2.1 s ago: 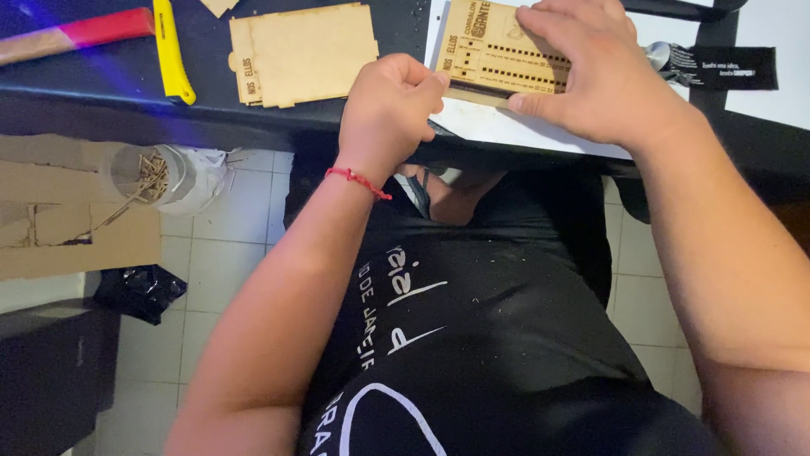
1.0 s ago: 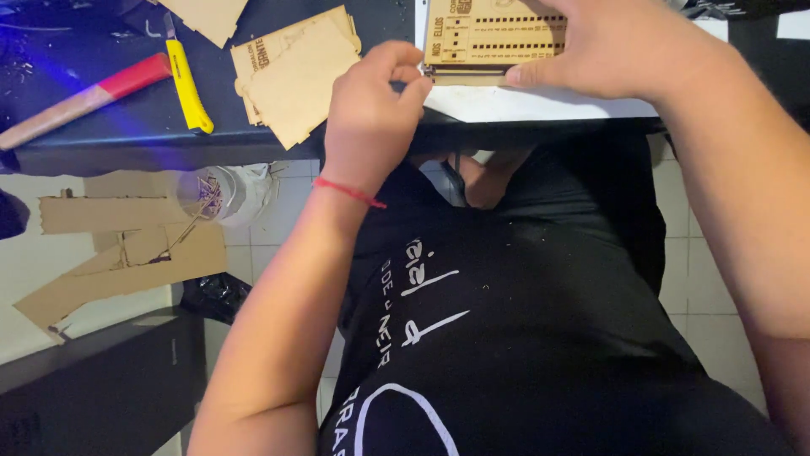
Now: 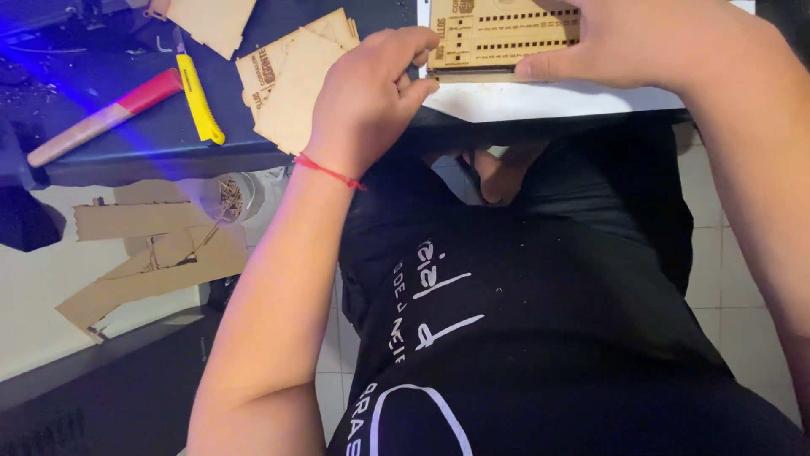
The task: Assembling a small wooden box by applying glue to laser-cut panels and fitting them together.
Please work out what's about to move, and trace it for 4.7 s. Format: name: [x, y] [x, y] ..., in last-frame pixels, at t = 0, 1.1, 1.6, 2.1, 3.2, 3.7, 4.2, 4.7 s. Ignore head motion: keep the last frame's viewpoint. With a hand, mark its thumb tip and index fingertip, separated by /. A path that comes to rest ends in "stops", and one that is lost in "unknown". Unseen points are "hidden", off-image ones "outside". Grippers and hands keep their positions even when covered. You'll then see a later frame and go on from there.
engraved wooden box with hinged lid: [509, 30] [509, 28] [508, 32] [507, 35] outside [525, 5] outside [616, 136]
left hand: [428, 86]/[435, 48] [445, 97]/outside [445, 92]/[451, 1] [447, 96]/outside [458, 52]/outside [469, 96]/outside [503, 142]/[536, 110] [592, 227]/[548, 18]
right hand: [522, 70]/[552, 21] [522, 74]/outside [520, 77]/[522, 6] [516, 100]/[501, 4] [521, 73]/outside [529, 84]/outside outside [595, 254]/[672, 93]

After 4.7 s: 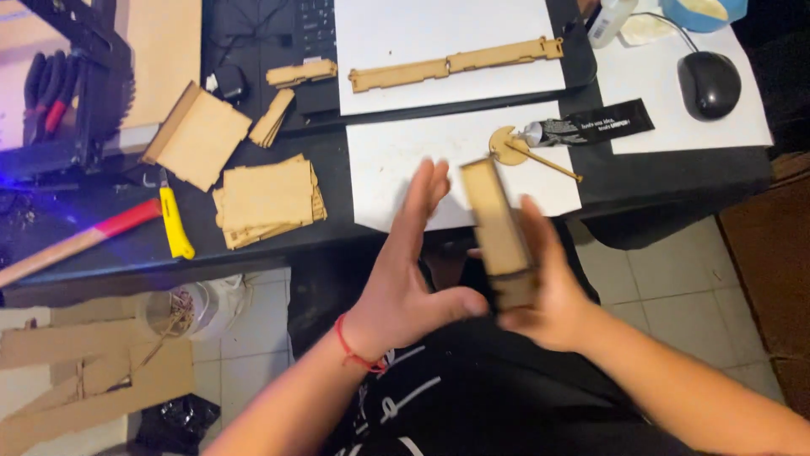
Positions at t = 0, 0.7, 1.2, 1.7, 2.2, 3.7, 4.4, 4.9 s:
engraved wooden box with hinged lid: [499, 233] [484, 269] [471, 265] [480, 266] [472, 256] [555, 344] [498, 314] [477, 329]
left hand: [478, 294]/[432, 168] [515, 338]/[451, 164] [497, 274]/[452, 170] [508, 292]/[450, 184] [488, 316]/[442, 172] [505, 378]/[490, 223] [458, 361]/[454, 247] [482, 397]/[424, 322]
right hand: [501, 320]/[528, 205] [462, 350]/[470, 307] [451, 340]/[469, 250] [458, 343]/[456, 237] [474, 343]/[496, 216] outside [564, 404]/[663, 233] [528, 408]/[569, 214]

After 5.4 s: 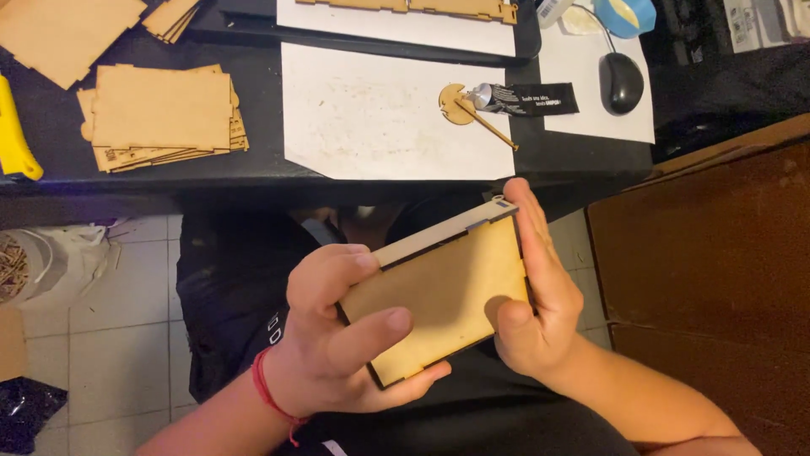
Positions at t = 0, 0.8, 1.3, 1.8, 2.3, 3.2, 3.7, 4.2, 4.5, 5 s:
engraved wooden box with hinged lid: [433, 294] [428, 290] [459, 225] [454, 234] [403, 287] [429, 285] [434, 289] [453, 270] [480, 249] [463, 226]
left hand: [444, 366]/[398, 318] [423, 334]/[416, 340] [415, 286]/[384, 195] [395, 275]/[390, 196] [331, 266]/[365, 230] [414, 251]/[417, 221] [430, 266]/[433, 241] [451, 300]/[457, 287] [479, 379]/[518, 366] [408, 182]/[415, 201]
right hand: [512, 307]/[521, 209] [506, 247]/[462, 241] [536, 215]/[517, 189] [497, 248]/[514, 214] [457, 275]/[471, 193] [472, 244]/[483, 222] [471, 259]/[461, 230] [493, 289]/[515, 217] [582, 220]/[386, 242] [523, 216]/[399, 205]

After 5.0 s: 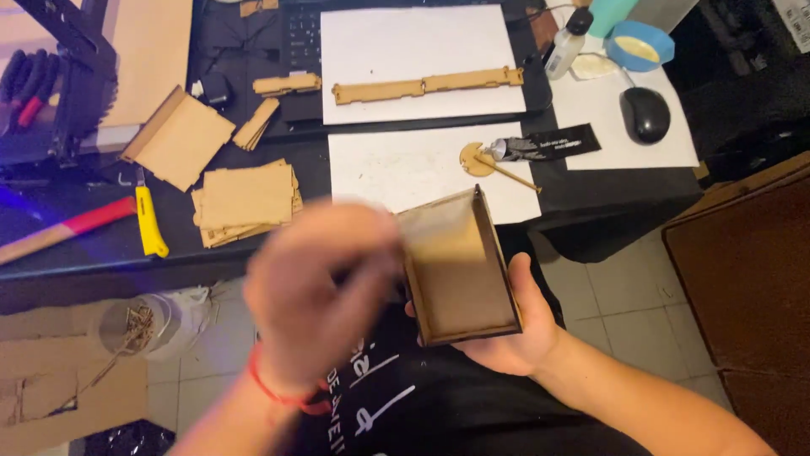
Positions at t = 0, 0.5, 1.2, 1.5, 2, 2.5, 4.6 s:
engraved wooden box with hinged lid: [461, 269] [468, 254] [443, 295] [449, 299] [431, 265] [403, 198] [455, 238]
left hand: [396, 239]/[405, 253] [435, 277]/[453, 268] [429, 361]/[452, 352] [436, 363]/[441, 339] [350, 347]/[363, 298] [376, 281]/[374, 238] [39, 299]/[42, 265]
right hand: [524, 256]/[418, 254] [535, 245]/[442, 239] [491, 281]/[412, 288] [494, 328]/[409, 293] [496, 270]/[396, 246] [467, 194]/[388, 211] [474, 269]/[448, 226]

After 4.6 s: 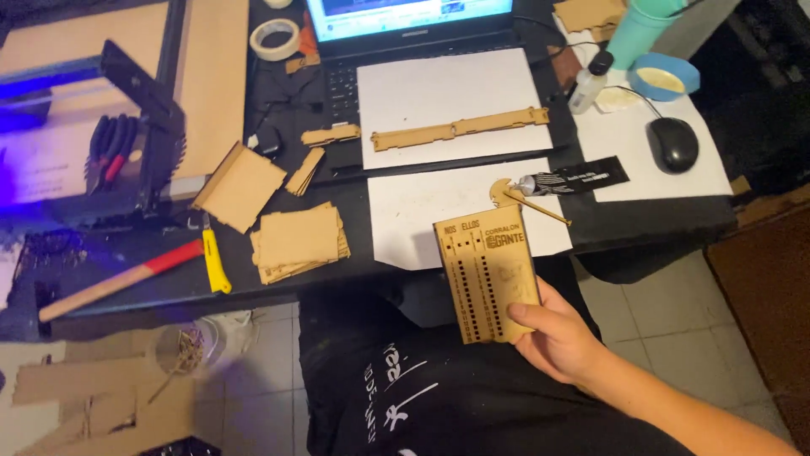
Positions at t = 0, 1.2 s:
engraved wooden box with hinged lid: [489, 276] [491, 251]
left hand: [188, 358]/[185, 330] [510, 340]/[422, 248]
right hand: [508, 307]/[481, 264] [558, 253]/[465, 220]

